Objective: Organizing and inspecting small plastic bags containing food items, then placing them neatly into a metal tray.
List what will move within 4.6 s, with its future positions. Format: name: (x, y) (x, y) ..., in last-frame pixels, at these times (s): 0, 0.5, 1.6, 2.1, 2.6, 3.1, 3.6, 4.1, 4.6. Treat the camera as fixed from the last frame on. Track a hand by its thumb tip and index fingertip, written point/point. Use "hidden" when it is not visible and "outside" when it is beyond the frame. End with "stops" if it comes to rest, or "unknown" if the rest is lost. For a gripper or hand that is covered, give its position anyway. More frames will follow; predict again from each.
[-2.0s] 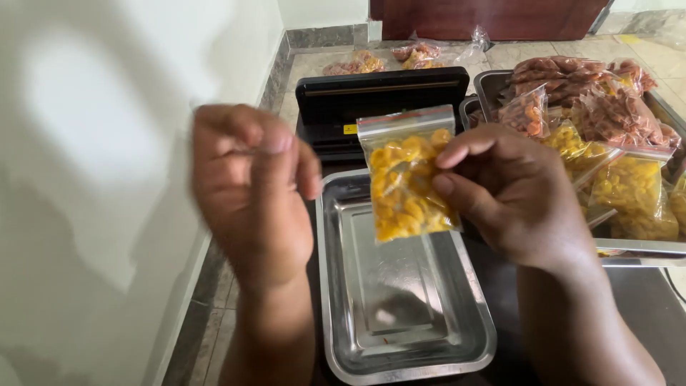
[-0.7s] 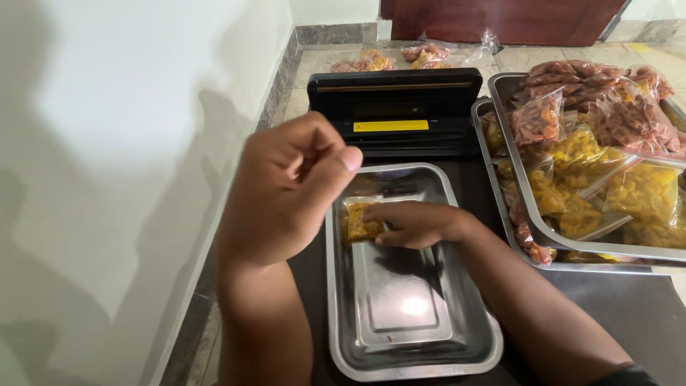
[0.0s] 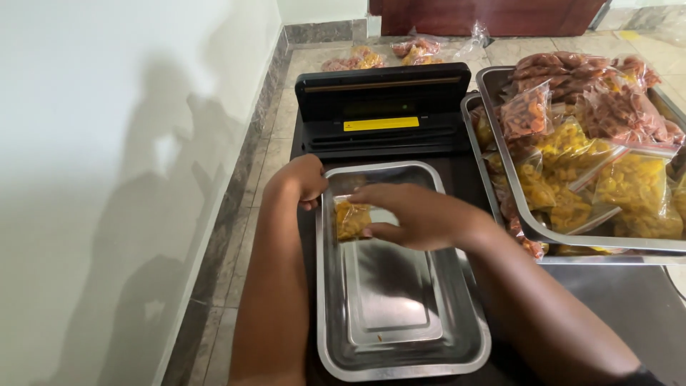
small zip bag of yellow food: (566, 148) (566, 148) (533, 132) (426, 179) (429, 189) (494, 167) (401, 153) (436, 194) (449, 203)
rectangular steel tray: (397, 266) (391, 223) (386, 229) stops
left hand: (325, 182)/(320, 178) (319, 151)/(320, 152) (349, 136)/(328, 88) (418, 196)/(417, 160) (416, 210)/(417, 130) (444, 216)/(400, 163) (402, 178)/(372, 97) (429, 212)/(413, 143) (444, 206)/(445, 189)
right hand: (367, 231)/(351, 202) (547, 150)/(555, 117) (560, 161)/(561, 116) (482, 196)/(499, 150) (455, 235)/(442, 158) (480, 186)/(537, 169) (426, 259)/(414, 233) (472, 201)/(518, 120) (470, 193)/(505, 141)

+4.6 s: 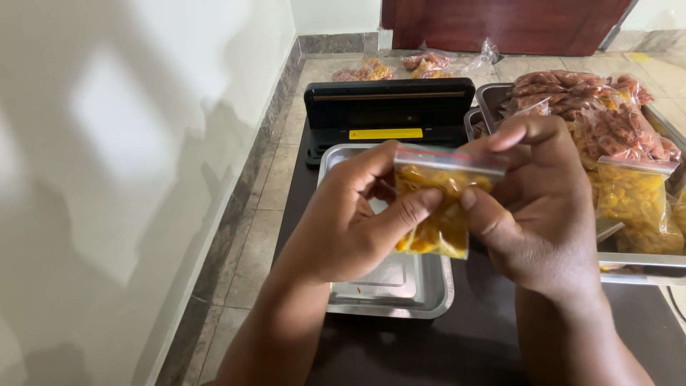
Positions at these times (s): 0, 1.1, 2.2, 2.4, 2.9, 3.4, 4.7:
small zip bag of yellow food: (442, 204) (453, 189) (420, 171) (404, 154) (406, 144) (386, 194) (383, 188)
left hand: (436, 206)/(438, 191) (401, 203)/(414, 128) (416, 205)/(395, 204) (395, 181)/(386, 190) (356, 126)/(356, 165) (313, 189)/(313, 204) (322, 203)/(318, 219)
right hand: (463, 195)/(496, 148) (443, 195)/(471, 153) (463, 163)/(477, 107) (443, 172)/(454, 116) (421, 149)/(427, 140) (390, 188)/(386, 175) (390, 223)/(371, 189)

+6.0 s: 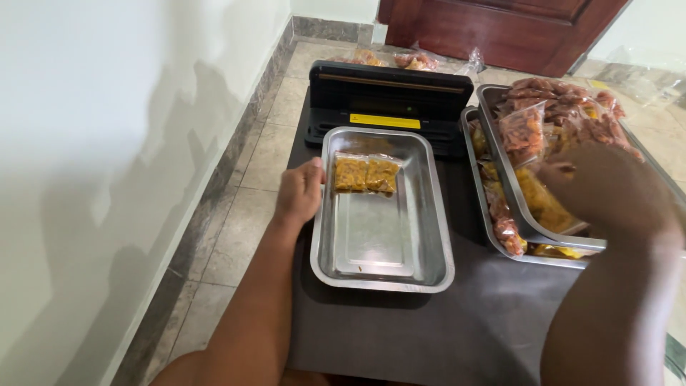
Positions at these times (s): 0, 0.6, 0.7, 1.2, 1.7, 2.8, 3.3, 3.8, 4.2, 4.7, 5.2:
small zip bag of yellow food: hidden (543, 177) (561, 158) (368, 173) (361, 182) (376, 183) (367, 188) (362, 181) (369, 163) (363, 172) (363, 168)
left hand: (318, 161)/(322, 186) (332, 170)/(346, 194) (329, 166)/(345, 193) (365, 186)/(364, 174) (357, 186)/(351, 186) (372, 190)/(364, 194) (363, 190)/(361, 189) (357, 177)/(354, 166) (367, 190)/(359, 163) (356, 172)/(345, 153) (351, 178)/(337, 135)
right hand: (539, 166)/(539, 172) (525, 180)/(539, 186) (546, 163)/(547, 166) (370, 181)/(368, 177) (380, 177)/(377, 163) (369, 180)/(373, 176) (387, 167)/(379, 158) (367, 203)/(372, 155) (383, 169)/(395, 160) (375, 184)/(376, 175) (369, 185)/(368, 183)

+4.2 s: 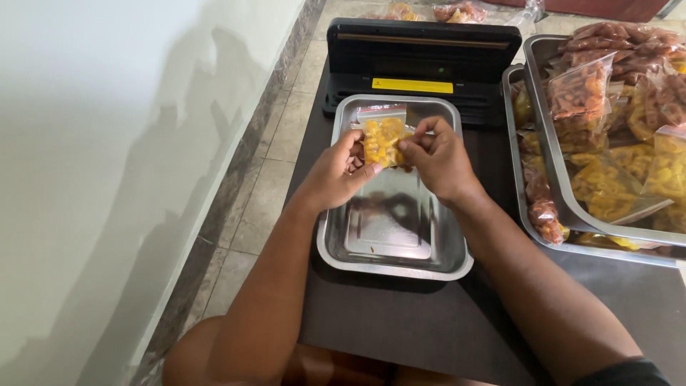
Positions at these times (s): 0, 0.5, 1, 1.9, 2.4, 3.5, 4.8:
small zip bag of yellow food: (384, 137) (377, 147) (376, 143) (362, 169) (362, 170) (365, 175) (368, 186)
left hand: (379, 167)/(372, 138) (367, 148)/(357, 126) (362, 153)/(347, 106) (354, 165)/(347, 117) (356, 186)/(353, 180) (359, 190)/(349, 186) (350, 184)/(355, 171)
right hand: (400, 144)/(415, 133) (390, 161)/(392, 151) (381, 162)/(380, 159) (374, 206)/(370, 181) (374, 217)/(359, 194) (378, 211)/(369, 183) (598, 207)/(600, 156)

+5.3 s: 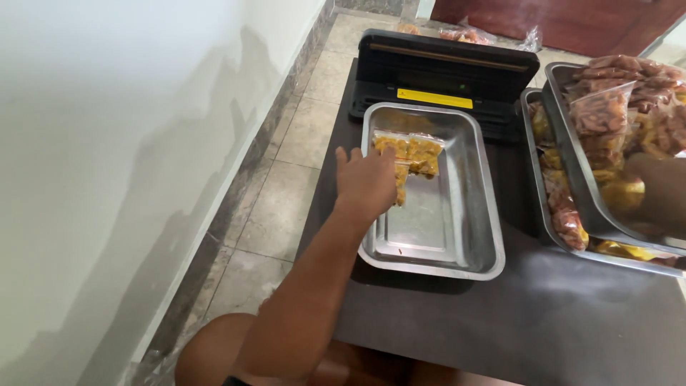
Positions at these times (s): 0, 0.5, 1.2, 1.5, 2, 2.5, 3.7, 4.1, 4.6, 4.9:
small zip bag of yellow food: (596, 189) (567, 175) (416, 155) (417, 165) (426, 160) (432, 162) (426, 184) stops
left hand: (385, 175)/(390, 155) (419, 179)/(435, 154) (419, 169)/(403, 159) (417, 180)/(409, 166) (424, 172)/(425, 156) (432, 161)/(424, 168) (426, 172)/(424, 175) stops

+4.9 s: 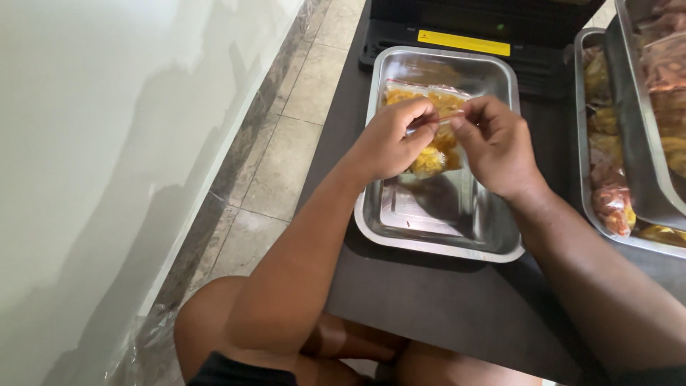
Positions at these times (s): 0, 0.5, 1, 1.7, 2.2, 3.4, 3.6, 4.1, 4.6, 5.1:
small zip bag of yellow food: (437, 146) (442, 146) (439, 143) (461, 133) (465, 133) (436, 147) (437, 148) (433, 145) (440, 134) (445, 113)
left hand: (438, 127)/(434, 131) (440, 127)/(437, 135) (435, 125)/(433, 132) (436, 125)/(431, 131) (438, 126)/(432, 131) (440, 132)/(436, 133) (440, 134)/(437, 135) (432, 130)/(428, 133) (444, 133)/(440, 125) (439, 128)/(440, 110)
right hand: (453, 119)/(454, 116) (455, 118)/(455, 118) (446, 120)/(449, 116) (465, 111)/(462, 115) (478, 110)/(474, 114) (435, 134)/(442, 127) (436, 133)/(444, 129) (460, 118)/(457, 119) (471, 108)/(461, 110) (492, 96)/(481, 98)

